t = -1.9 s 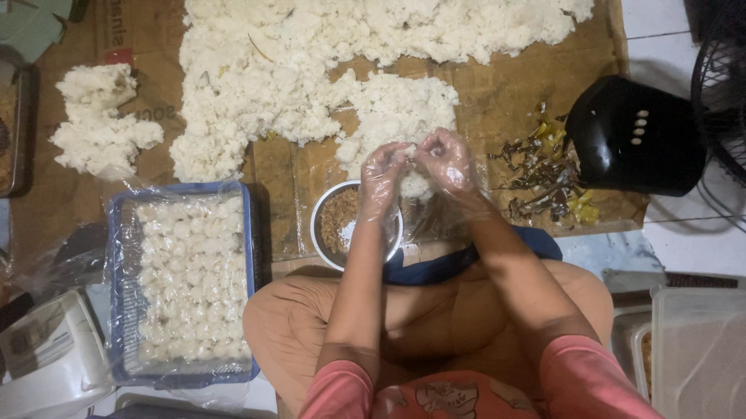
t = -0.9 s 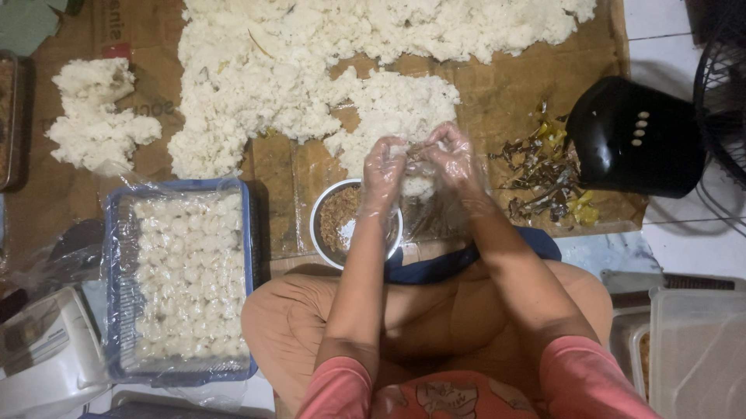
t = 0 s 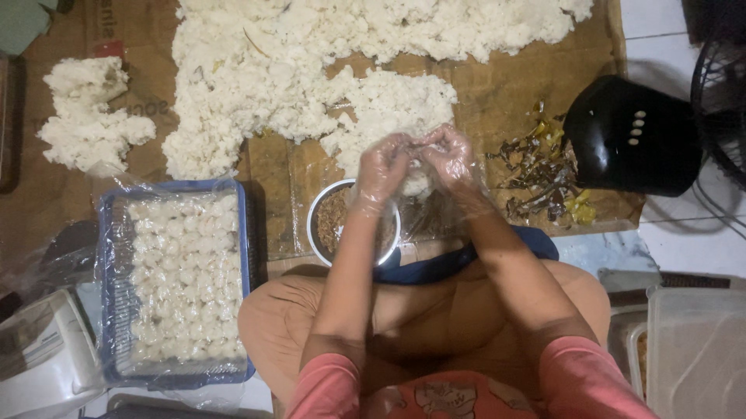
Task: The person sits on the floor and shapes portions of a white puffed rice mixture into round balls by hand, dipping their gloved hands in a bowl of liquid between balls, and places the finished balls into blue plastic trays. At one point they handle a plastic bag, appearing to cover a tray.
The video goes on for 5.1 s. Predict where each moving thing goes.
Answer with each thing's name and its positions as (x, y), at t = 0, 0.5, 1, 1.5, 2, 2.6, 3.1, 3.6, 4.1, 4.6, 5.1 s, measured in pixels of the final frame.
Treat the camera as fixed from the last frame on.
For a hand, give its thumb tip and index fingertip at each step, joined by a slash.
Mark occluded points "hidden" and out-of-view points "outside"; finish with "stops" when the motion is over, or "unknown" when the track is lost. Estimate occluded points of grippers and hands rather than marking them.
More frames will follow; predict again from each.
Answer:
small brown leaf scrap: (415, 145) (409, 149) (411, 153) (406, 146) (402, 143) (406, 151) (398, 152) hidden hidden hidden hidden
left hand: (409, 150)/(411, 141) (401, 142)/(404, 136) (415, 153)/(397, 151) (397, 134)/(410, 160) (396, 143)/(405, 143) (398, 153)/(408, 152) (389, 155)/(395, 150) (391, 147)/(388, 143) (317, 169)/(312, 164) (325, 170)/(326, 172) (327, 173)/(326, 171)
right hand: (421, 150)/(424, 147) (421, 153)/(423, 148) (420, 153)/(424, 150) (422, 142)/(419, 147) (409, 148)/(412, 145) (424, 153)/(418, 145) (413, 151)/(409, 145) (439, 149)/(430, 148) (425, 203)/(425, 198) (435, 201)/(437, 193) (443, 185)/(445, 183)

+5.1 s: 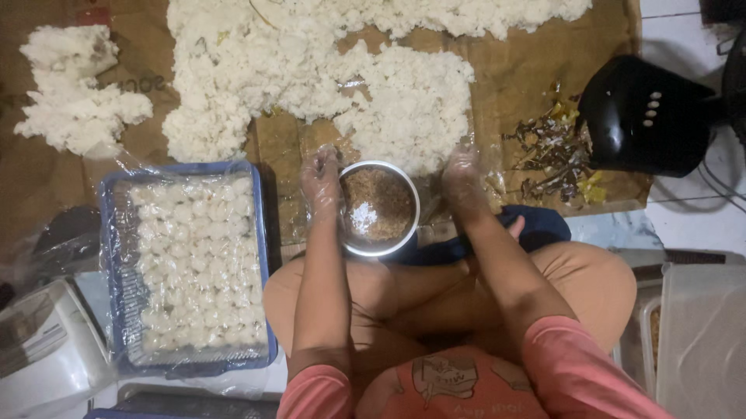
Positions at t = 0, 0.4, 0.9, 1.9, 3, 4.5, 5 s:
white filled rice ball: hidden hidden (366, 196) (375, 172) (374, 177) (368, 183) (380, 181)
left hand: (331, 154)/(330, 152) (341, 158)/(341, 156) (355, 157)/(377, 154) (370, 164)/(372, 155) (360, 163)/(364, 159) (360, 159)/(362, 160) (383, 158)/(390, 159)
right hand: (447, 166)/(449, 164) (448, 155)/(449, 153) (371, 191)/(368, 180) (379, 173)/(384, 178) (387, 175)/(379, 165) (374, 178)/(374, 179) (373, 179)/(370, 177)

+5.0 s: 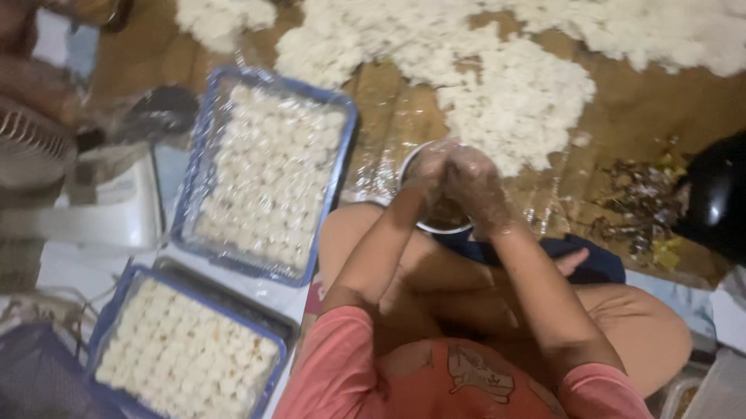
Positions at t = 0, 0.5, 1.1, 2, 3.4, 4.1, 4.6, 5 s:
white filled rice ball: (449, 168) (293, 163) (312, 155) hidden hidden hidden hidden hidden
white filled rice ball: hidden hidden hidden (534, 140) (428, 157) (422, 155) (435, 158) (427, 158)
left hand: (459, 147)/(463, 152) (307, 150)/(303, 159) (319, 156)/(320, 153) (319, 159)/(315, 141) (412, 132)/(415, 132) (420, 149)/(425, 132) (417, 138)/(433, 135) (417, 146)/(422, 140)
right hand: (448, 162)/(445, 159) (553, 165)/(546, 163) (528, 163)/(530, 156) (520, 147)/(521, 135) (444, 170)/(445, 160) (446, 170)/(445, 180) (463, 152)/(455, 148) (459, 169)/(448, 169)

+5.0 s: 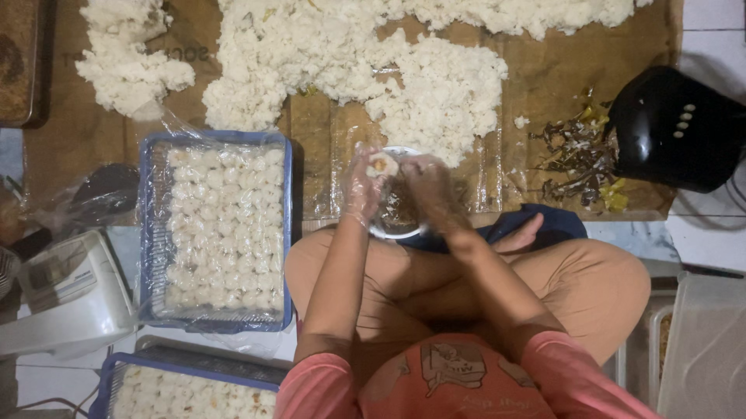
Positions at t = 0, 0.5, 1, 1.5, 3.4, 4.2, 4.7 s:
white filled rice ball: (381, 165) (379, 168) (383, 169) (384, 177) (255, 203) hidden hidden
left hand: (368, 156)/(372, 150) (360, 155)/(372, 151) (364, 153)/(376, 153) (368, 148)/(393, 159) (278, 205)/(274, 194) (276, 192)/(274, 184) (327, 149)/(334, 136)
right hand: (411, 169)/(402, 171) (402, 199)/(404, 204) (404, 156)/(395, 148) (378, 187)/(376, 171) (466, 150)/(470, 146) (458, 153)/(460, 143) (457, 143)/(458, 146)

